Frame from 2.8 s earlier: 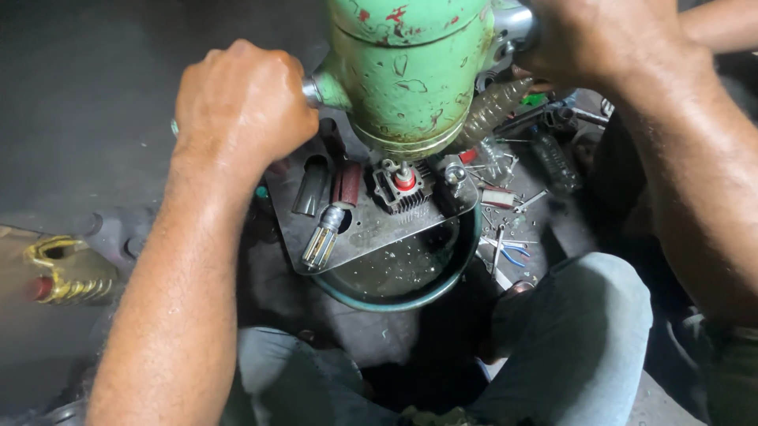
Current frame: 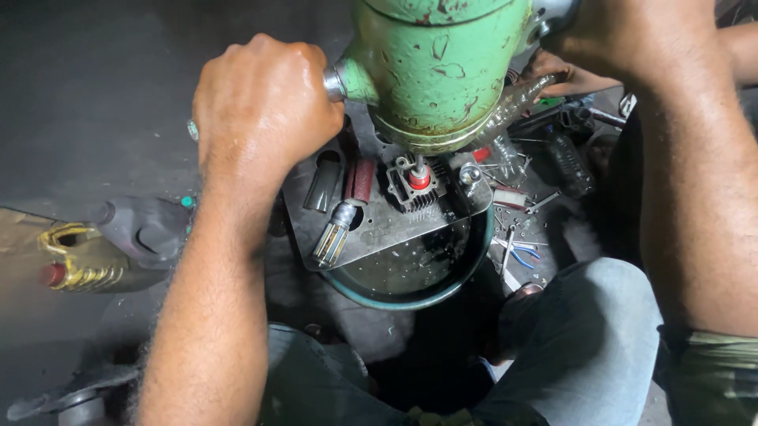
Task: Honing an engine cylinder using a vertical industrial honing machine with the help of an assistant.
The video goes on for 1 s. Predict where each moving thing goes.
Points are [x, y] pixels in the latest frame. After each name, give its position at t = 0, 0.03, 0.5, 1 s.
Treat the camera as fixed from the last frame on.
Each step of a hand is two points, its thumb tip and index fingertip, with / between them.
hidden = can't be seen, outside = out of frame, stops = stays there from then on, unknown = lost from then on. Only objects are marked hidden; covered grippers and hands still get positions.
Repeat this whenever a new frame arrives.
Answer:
left hand: [320, 99]/[305, 83] [320, 100]/[305, 83] [327, 102]/[322, 90] [312, 92]/[301, 75]

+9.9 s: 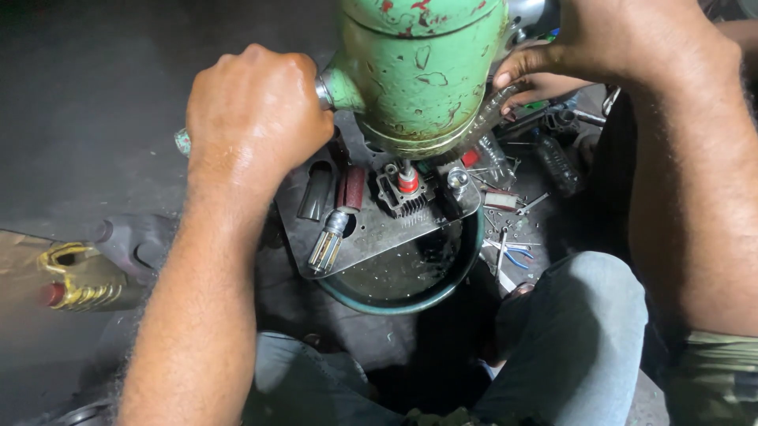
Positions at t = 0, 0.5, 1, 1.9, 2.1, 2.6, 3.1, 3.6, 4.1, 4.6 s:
green honing machine: [419, 71] [419, 70] [411, 67] [503, 10] outside stops
red-topped honing tool: [407, 182] [410, 184] [412, 188] hidden hidden [468, 172] [508, 183] [492, 214] [460, 244] [427, 247]
maroon sandpaper sleeve: hidden hidden hidden hidden hidden hidden [382, 179] [396, 211] [412, 247] [428, 264]
left hand: [306, 108]/[295, 93] [304, 106]/[297, 96] [293, 79]/[290, 57] outside [405, 88]/[412, 45] [473, 196]/[455, 169] [439, 212]/[425, 193] [389, 215]/[379, 197] [428, 267]/[421, 236] [430, 265]/[425, 239]

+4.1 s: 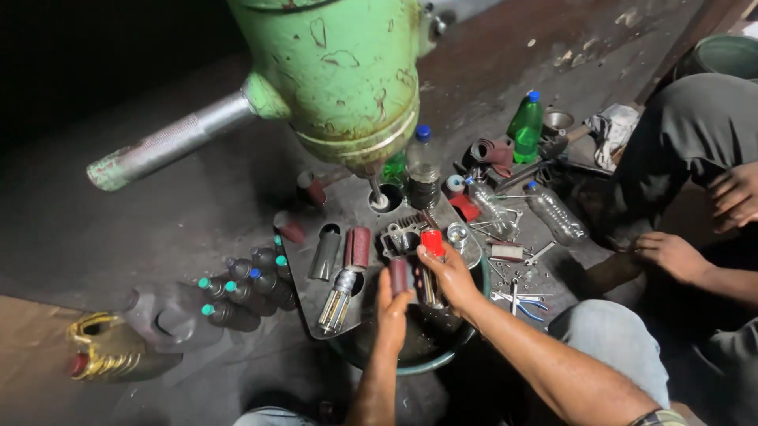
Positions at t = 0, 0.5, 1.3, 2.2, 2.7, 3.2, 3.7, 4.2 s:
red-topped honing tool: [431, 263] [404, 269] [441, 282] [419, 251] [414, 244] [407, 219] [426, 201] hidden
maroon sandpaper sleeve: [399, 276] [413, 288] [440, 306] [422, 273] [416, 259] [411, 235] hidden hidden
clear bottle of dark oil with blue cap: [422, 172] [422, 172] [422, 172] [456, 185] [530, 215] [528, 177] [525, 153] [538, 151]
left hand: [415, 292]/[407, 265] [414, 288]/[409, 266] [451, 307]/[451, 286] [435, 270]/[430, 255] [437, 259]/[423, 246] [428, 238]/[414, 227] [433, 233]/[415, 213] [433, 233]/[422, 212]
right hand: [422, 247]/[421, 245] [446, 242]/[422, 254] [418, 261]/[429, 263] [442, 193]/[464, 166] [518, 217]/[507, 198] [499, 193]/[494, 174] [497, 179]/[495, 161] [499, 185]/[500, 169]

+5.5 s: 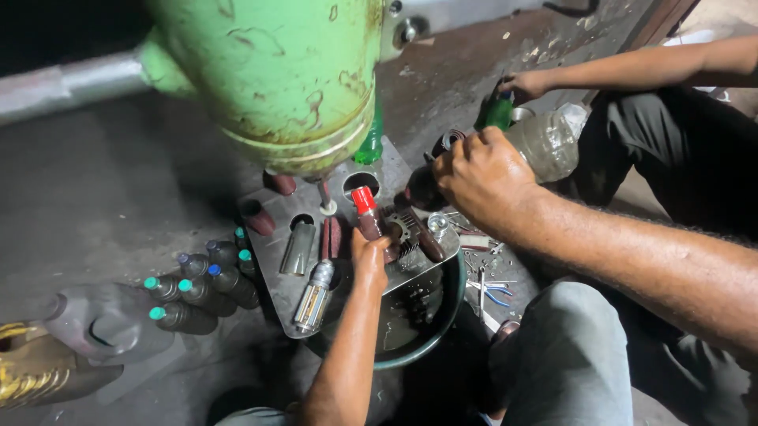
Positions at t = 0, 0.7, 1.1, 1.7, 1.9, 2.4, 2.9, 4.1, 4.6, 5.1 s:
red-topped honing tool: [368, 215] [395, 250] [386, 226] [362, 221] [360, 220] [364, 212] [390, 217] [384, 222] [382, 218] hidden
maroon sandpaper sleeve: [374, 230] [396, 255] [393, 247] [371, 239] [370, 238] [376, 221] [390, 228] hidden hidden hidden
clear bottle of dark oil with blue cap: [497, 163] [489, 153] [495, 156] [512, 190] [514, 190] [481, 175] [411, 153] [391, 158] stops
left hand: [392, 238]/[379, 221] [398, 239]/[395, 234] [399, 234]/[390, 216] [382, 232]/[374, 218] [383, 228]/[367, 208] [387, 215]/[370, 195] [401, 227]/[391, 205] [395, 232]/[380, 216] [396, 234]/[379, 208] [400, 239]/[388, 209]
right hand: [457, 191]/[457, 167] [457, 183]/[453, 159] [457, 189]/[458, 167] [462, 226]/[469, 208] [467, 214]/[470, 196] [480, 181]/[479, 162] [396, 173]/[411, 144] [380, 218]/[385, 198] [379, 222]/[386, 197] [388, 220]/[373, 204]

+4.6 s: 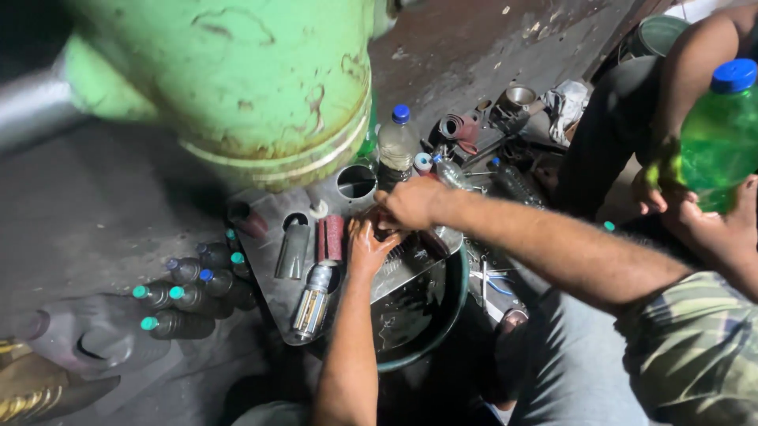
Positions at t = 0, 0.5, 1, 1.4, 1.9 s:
right hand: [383, 226]/[388, 199] [391, 223]/[375, 206] [392, 226]/[373, 203] [390, 235]/[382, 205] [396, 234]/[396, 225]

